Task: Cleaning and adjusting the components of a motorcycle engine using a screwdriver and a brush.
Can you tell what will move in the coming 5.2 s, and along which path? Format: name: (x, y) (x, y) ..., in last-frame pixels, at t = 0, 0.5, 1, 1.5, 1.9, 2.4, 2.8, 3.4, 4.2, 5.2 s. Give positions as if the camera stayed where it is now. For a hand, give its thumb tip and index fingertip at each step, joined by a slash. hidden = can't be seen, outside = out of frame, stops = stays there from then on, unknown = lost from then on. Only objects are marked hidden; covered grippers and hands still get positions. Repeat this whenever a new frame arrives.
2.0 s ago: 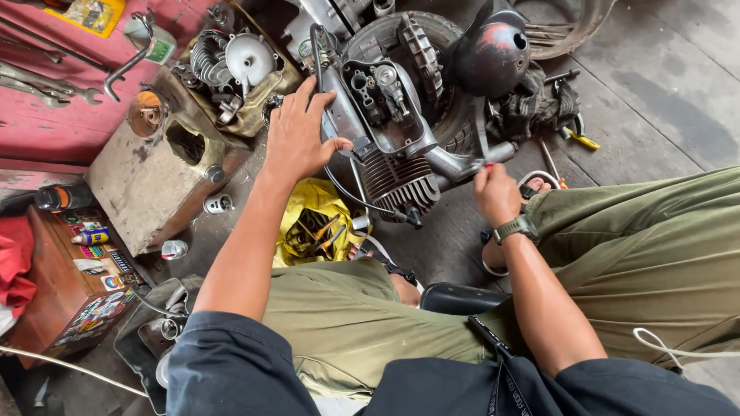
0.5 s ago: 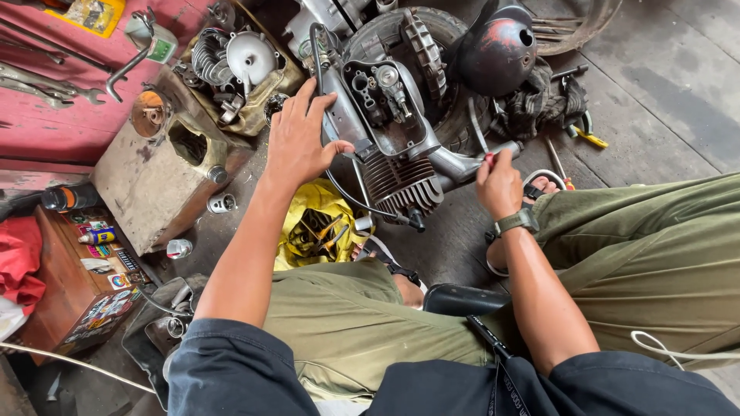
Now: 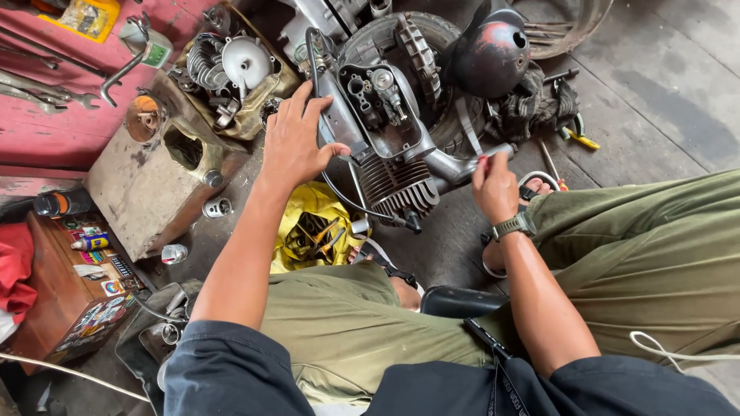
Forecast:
wire brush with red handle: (474, 141) (502, 115) (477, 102) (463, 80) (472, 82) (464, 92) (459, 92) (460, 91) (464, 94) (441, 108)
left hand: (353, 153)/(327, 101) (353, 151)/(328, 102) (352, 149)/(327, 100) (356, 150)/(328, 99) (360, 145)/(327, 100) (367, 128)/(328, 101) (351, 93)/(318, 77) (349, 90)/(317, 73) (336, 96)/(324, 80) (342, 95)/(329, 81)
right hand: (479, 161)/(486, 165) (497, 142)/(499, 141) (480, 132)/(480, 130) (471, 110)/(472, 106) (478, 114)/(479, 109) (473, 120)/(471, 117) (469, 120)/(467, 117) (467, 118)/(463, 118) (469, 121)/(468, 114) (466, 141)/(467, 120)

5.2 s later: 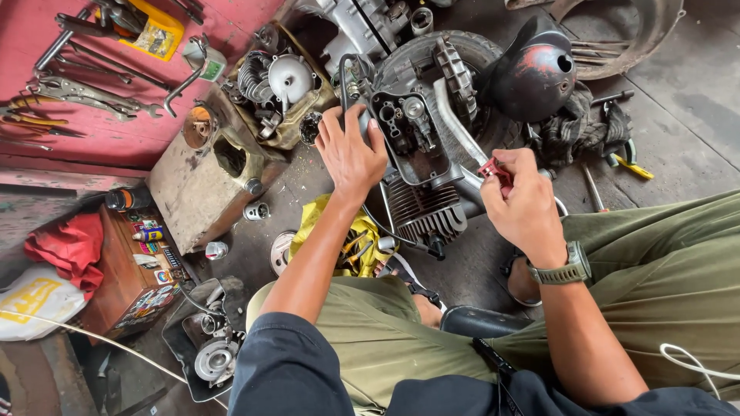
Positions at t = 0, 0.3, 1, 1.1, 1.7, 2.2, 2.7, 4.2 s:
wire brush with red handle: (469, 143) (465, 137) (461, 140) (463, 154) (470, 132) (498, 130) (481, 142) (456, 117)
right hand: (494, 178)/(496, 156) (489, 170)/(489, 155) (485, 171)/(481, 159) (488, 188)/(484, 174) (492, 156)/(487, 141) (522, 159)/(517, 146) (505, 163)/(498, 155) (469, 148)/(467, 136)

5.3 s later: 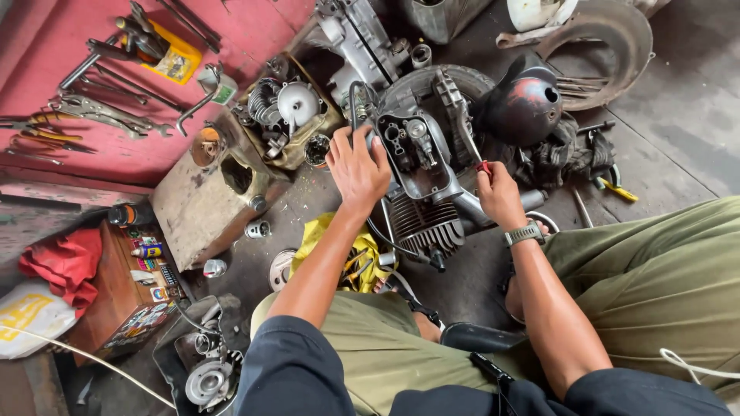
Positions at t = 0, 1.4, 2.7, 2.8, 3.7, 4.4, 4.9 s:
wire brush with red handle: (472, 147) (498, 125) (489, 133) (490, 132) (457, 154) (402, 179) (400, 187)
left hand: (376, 139)/(370, 130) (352, 161)/(345, 142) (379, 184)/(365, 139) (379, 184)/(364, 138) (378, 182)/(364, 137) (371, 182)/(352, 121) (374, 181)/(348, 121)
right hand: (479, 171)/(481, 166) (503, 166)/(497, 161) (510, 154)/(505, 161) (511, 154)/(504, 163) (483, 183)/(479, 159) (416, 204)/(420, 195) (414, 218)/(417, 209)

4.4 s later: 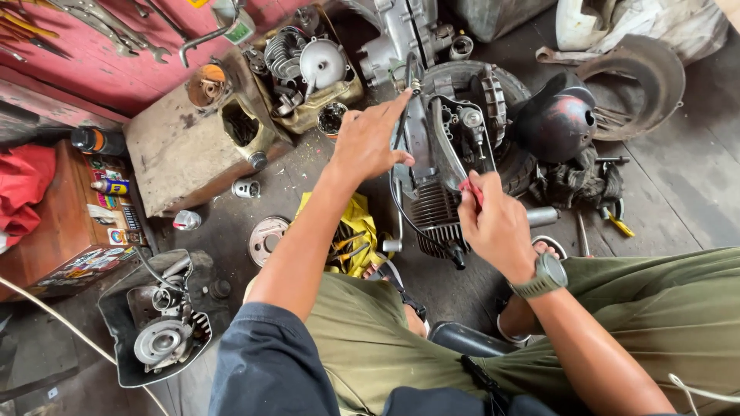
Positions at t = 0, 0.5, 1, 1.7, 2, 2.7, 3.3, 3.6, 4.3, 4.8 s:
wire brush with red handle: (454, 165) (454, 173) (454, 160) (448, 129) (450, 138) (441, 121) (450, 143) (448, 152) (445, 146) (448, 141)
right hand: (463, 195)/(469, 186) (462, 208)/(468, 200) (465, 192)/(472, 185) (460, 157)/(467, 144) (460, 167)/(465, 152) (457, 140)/(468, 127) (472, 167)/(474, 156) (468, 187)/(469, 175) (466, 183)/(466, 166) (467, 176)/(465, 157)

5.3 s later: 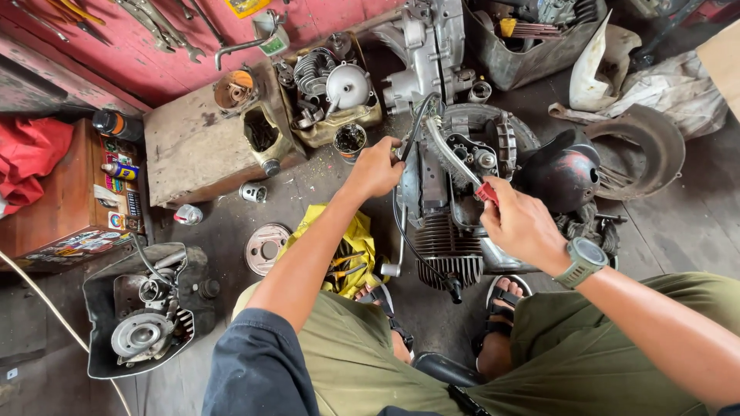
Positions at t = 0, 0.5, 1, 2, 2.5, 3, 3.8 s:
wire brush with red handle: (465, 170) (499, 140) (479, 197) (505, 190) (541, 122) (642, 70) (613, 85)
black spark plug cable: (394, 202) (399, 193) (397, 194) (414, 205) (416, 136) (434, 66) (384, 109)
left hand: (402, 165)/(398, 145) (470, 290)/(458, 259) (461, 295)/(452, 291) (491, 323)/(467, 325) (422, 192)/(419, 196) (406, 24)/(423, 25) (381, 119)/(364, 134)
right hand: (487, 205)/(486, 183) (525, 171)/(523, 162) (513, 206)/(519, 204) (539, 196)/(538, 202) (570, 152)/(562, 163) (650, 107)/(640, 108) (622, 118)/(614, 123)

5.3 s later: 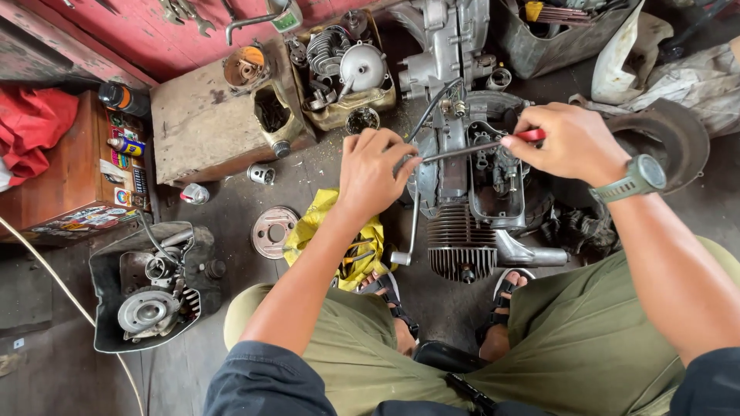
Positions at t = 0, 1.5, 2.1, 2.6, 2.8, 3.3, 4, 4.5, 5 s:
wire brush with red handle: (480, 147) (482, 136) (481, 134) (471, 146) (471, 142) (466, 154) (132, 45) (339, 101) (485, 141)
black spark plug cable: (414, 132) (408, 135) (419, 121) (423, 117) (423, 115) hidden hidden hidden (406, 146)
left hand: (415, 158)/(411, 152) (394, 121)/(391, 127) (411, 128)/(407, 132) (409, 126)/(406, 126) (414, 108)/(414, 111) (397, 65)/(431, 97) (403, 52)/(504, 47) outside (389, 93)/(396, 99)
right hand: (507, 146)/(520, 138) (486, 127)/(524, 118) (482, 126)/(525, 114) (470, 136)/(513, 122) (468, 134)/(513, 115) (462, 142)/(506, 124) (525, 148)/(575, 139) (485, 129)/(532, 114) (484, 133)/(523, 115)

